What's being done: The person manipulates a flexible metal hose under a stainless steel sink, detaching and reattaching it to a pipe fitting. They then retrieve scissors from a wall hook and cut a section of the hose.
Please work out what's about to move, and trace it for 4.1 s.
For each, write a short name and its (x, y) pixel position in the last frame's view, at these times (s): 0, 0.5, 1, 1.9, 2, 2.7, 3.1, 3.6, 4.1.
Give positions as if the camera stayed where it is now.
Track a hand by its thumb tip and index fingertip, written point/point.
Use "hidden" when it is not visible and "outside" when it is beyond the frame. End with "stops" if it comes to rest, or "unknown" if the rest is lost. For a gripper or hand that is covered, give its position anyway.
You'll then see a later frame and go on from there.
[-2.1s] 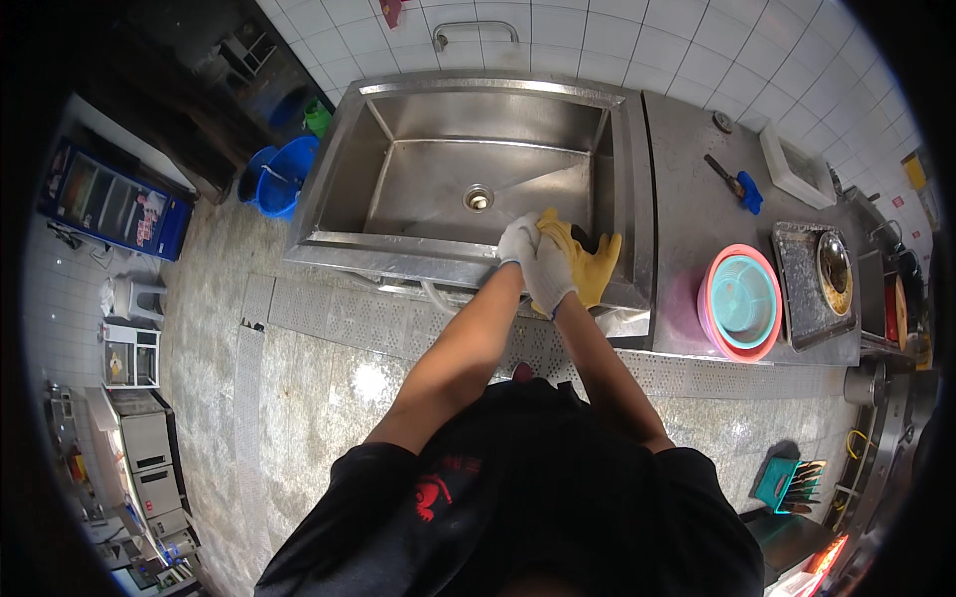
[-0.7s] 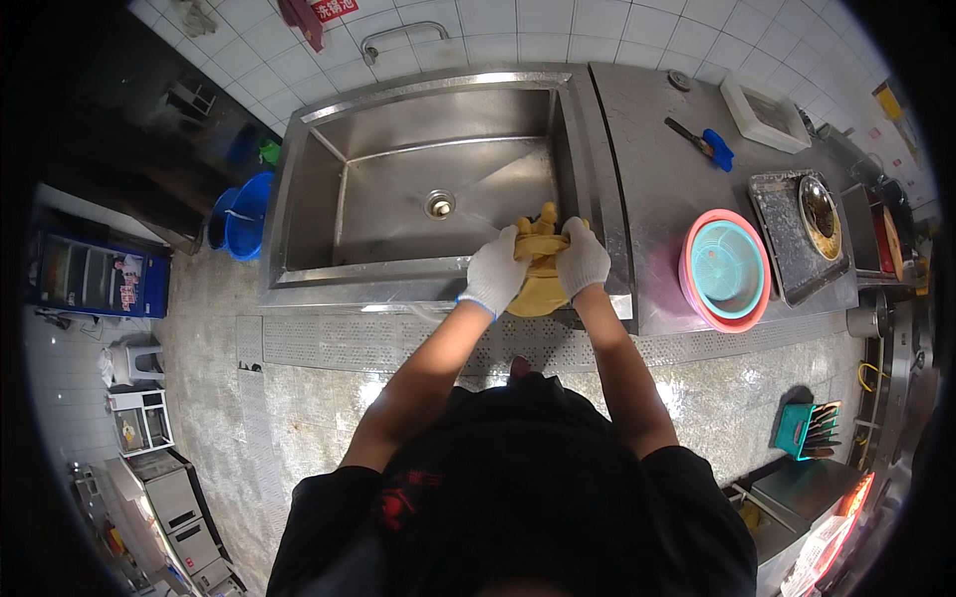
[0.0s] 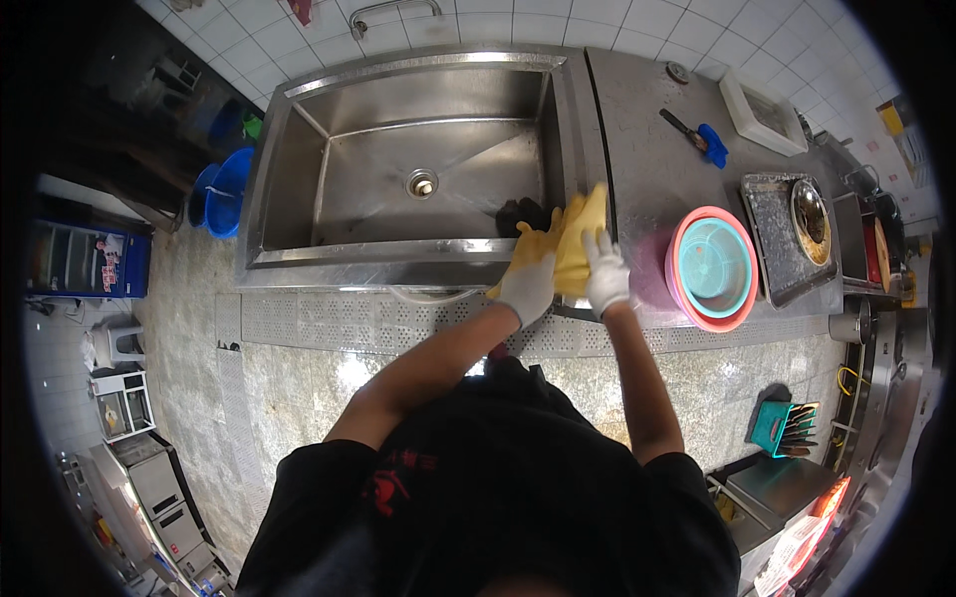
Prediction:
left hand: (551, 280)/(548, 250) (523, 304)/(525, 283) (340, 231)/(345, 238) (280, 183)/(285, 189) (274, 175)/(279, 182) outside outside outside outside
right hand: (600, 273)/(589, 230) (606, 321)/(606, 299) (342, 31)/(350, 42) unknown

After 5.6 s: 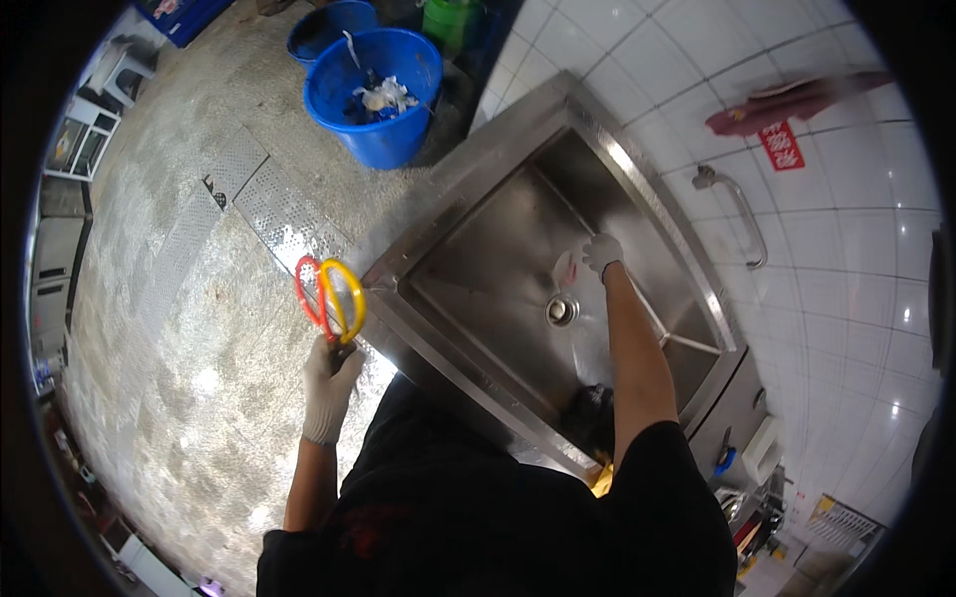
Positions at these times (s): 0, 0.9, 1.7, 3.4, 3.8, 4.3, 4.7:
pink scrub brush: (569, 269) (534, 283) hidden hidden hidden hidden hidden
red and yellow handled scissors: (332, 321) (343, 337) (328, 274) (450, 493) (451, 447) (473, 384) (471, 378)
flexible wire-reinforced hose: hidden hidden hidden (441, 360) (441, 360) (447, 341) (438, 328)
left hand: (353, 358)/(348, 345) (362, 370)/(357, 358) (368, 302)/(361, 292) (428, 486)/(437, 474) (435, 431)/(441, 419) (454, 366)/(454, 360) (446, 353)/(451, 345)
right hand: (582, 253)/(587, 241) (535, 297)/(540, 296) unknown

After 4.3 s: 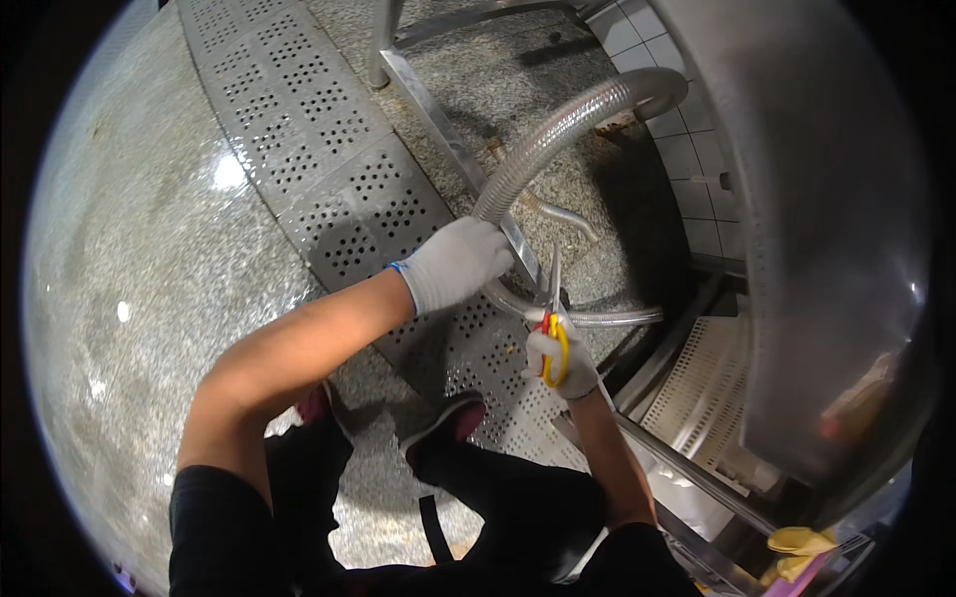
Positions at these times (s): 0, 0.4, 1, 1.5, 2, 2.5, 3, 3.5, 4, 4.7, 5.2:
red and yellow handled scissors: (553, 318) (570, 276) (661, 279) (637, 270) (618, 271) (635, 262) (609, 241) (608, 251) (627, 250) (634, 251) (635, 256)
flexible wire-reinforced hose: (494, 206) (460, 194) (543, 249) (583, 277) (591, 262) (530, 236) (525, 238) (524, 251) (524, 253) (520, 259) (519, 262)
left hand: (492, 275)/(492, 263) (459, 258)/(470, 244) (532, 310)/(549, 306) (549, 347)/(550, 340) (563, 347)/(557, 336) (585, 208)/(574, 183) (573, 211)/(562, 197) (569, 226)/(560, 208) (568, 226)/(558, 206) (569, 227)/(562, 208) (568, 234)/(567, 213)
right hand: (536, 335)/(532, 315) (553, 290)/(544, 265) (645, 280)/(642, 254) (625, 271)/(620, 251) (598, 259)/(600, 242) (616, 262)/(616, 248) (579, 260)/(597, 237) (582, 267)/(600, 244) (601, 265)/(616, 250) (609, 267)/(632, 252) (619, 272)/(638, 261)

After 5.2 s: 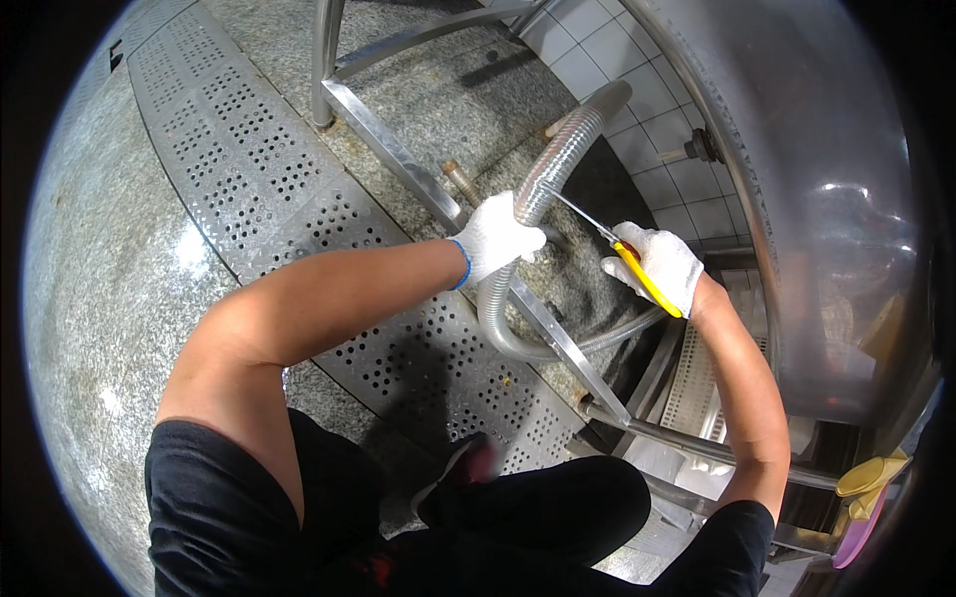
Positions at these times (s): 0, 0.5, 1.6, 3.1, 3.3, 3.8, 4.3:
red and yellow handled scissors: (617, 245) (622, 244) (598, 233) (576, 222) (570, 220) (579, 223) (569, 223)
flexible wire-reinforced hose: (496, 281) (488, 274) (472, 259) (463, 252) (468, 256) (460, 258) (455, 261)
left hand: (541, 240)/(535, 218) (541, 238)/(533, 216) (523, 223)/(515, 205) (514, 220)/(507, 210) (514, 223)/(508, 210) (513, 225)/(507, 217) (506, 224)/(498, 218)
right hand: (605, 265)/(622, 249) (609, 264)/(624, 246) (575, 254)/(589, 235) (551, 241)/(561, 224) (542, 231)/(555, 219) (552, 234)/(570, 223) (546, 235)/(566, 228)

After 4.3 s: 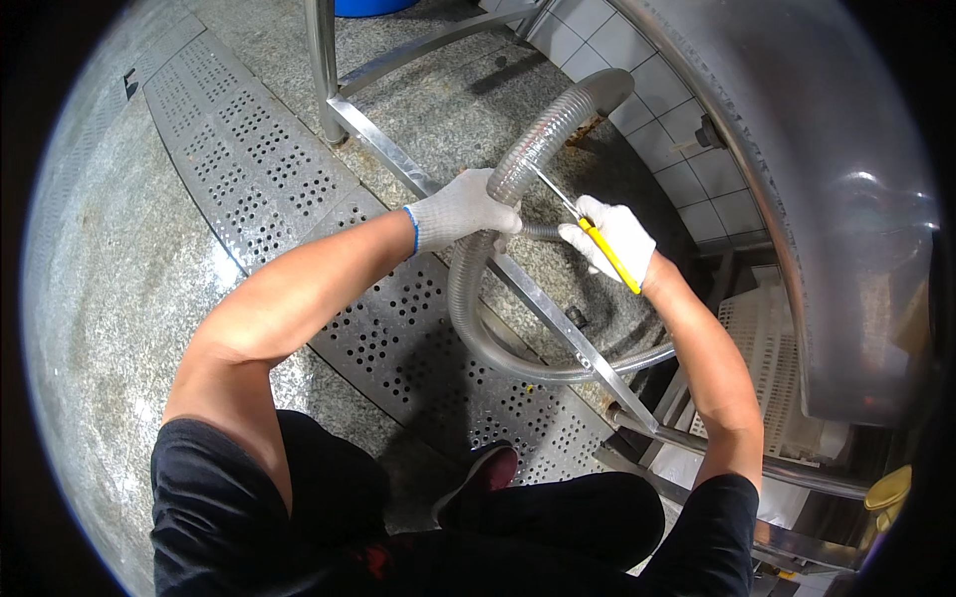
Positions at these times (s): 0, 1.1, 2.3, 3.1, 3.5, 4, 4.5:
red and yellow handled scissors: (584, 224) (576, 213) (574, 217) (561, 220) (561, 217) (549, 208) (561, 204)
left hand: (516, 227)/(509, 222) (521, 231)/(513, 227) (519, 246)/(506, 243) (517, 246)/(506, 243) (520, 223)/(509, 202) (509, 221)/(503, 203) (518, 227)/(517, 203)
right hand: (561, 237)/(582, 229) (554, 220)/(571, 205) (562, 223)/(566, 204) (552, 225)/(555, 211) (549, 219)/(554, 198) (542, 209)/(546, 198) (545, 216)/(533, 187)

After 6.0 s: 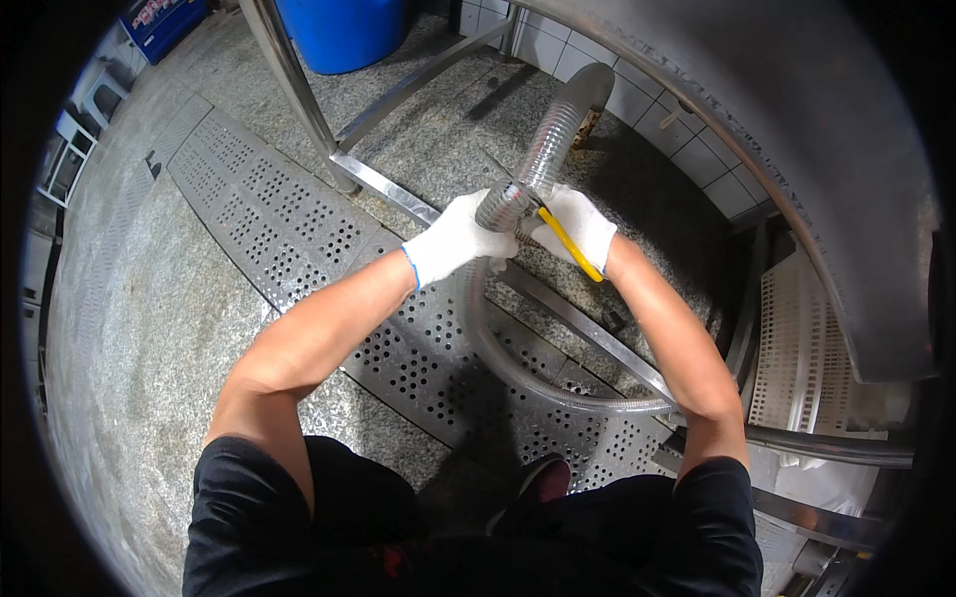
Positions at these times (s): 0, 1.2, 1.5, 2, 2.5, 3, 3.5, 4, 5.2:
red and yellow handled scissors: (544, 213) (545, 227) (556, 238) (568, 251) (562, 267) (563, 256) (546, 247) (541, 241) (551, 259)
flexible wire-reinforced hose: (475, 291) (456, 313) (456, 320) (445, 332) (444, 335) (445, 337) (448, 337) (448, 337) (433, 332)
left hand: (511, 244)/(511, 222) (507, 268)/(505, 248) (510, 278)/(512, 250) (510, 290)/(511, 262) (506, 295)/(506, 265) (511, 286)/(511, 259) (520, 261)/(491, 238) (544, 259)/(544, 268) (500, 262)/(490, 222)
right hand: (528, 222)/(529, 203) (547, 242)/(545, 223) (555, 253)/(553, 239) (578, 267)/(577, 250) (571, 289)/(574, 258) (553, 305)/(585, 244) (532, 297)/(564, 238) (556, 251)/(554, 231) (560, 245)/(534, 271)

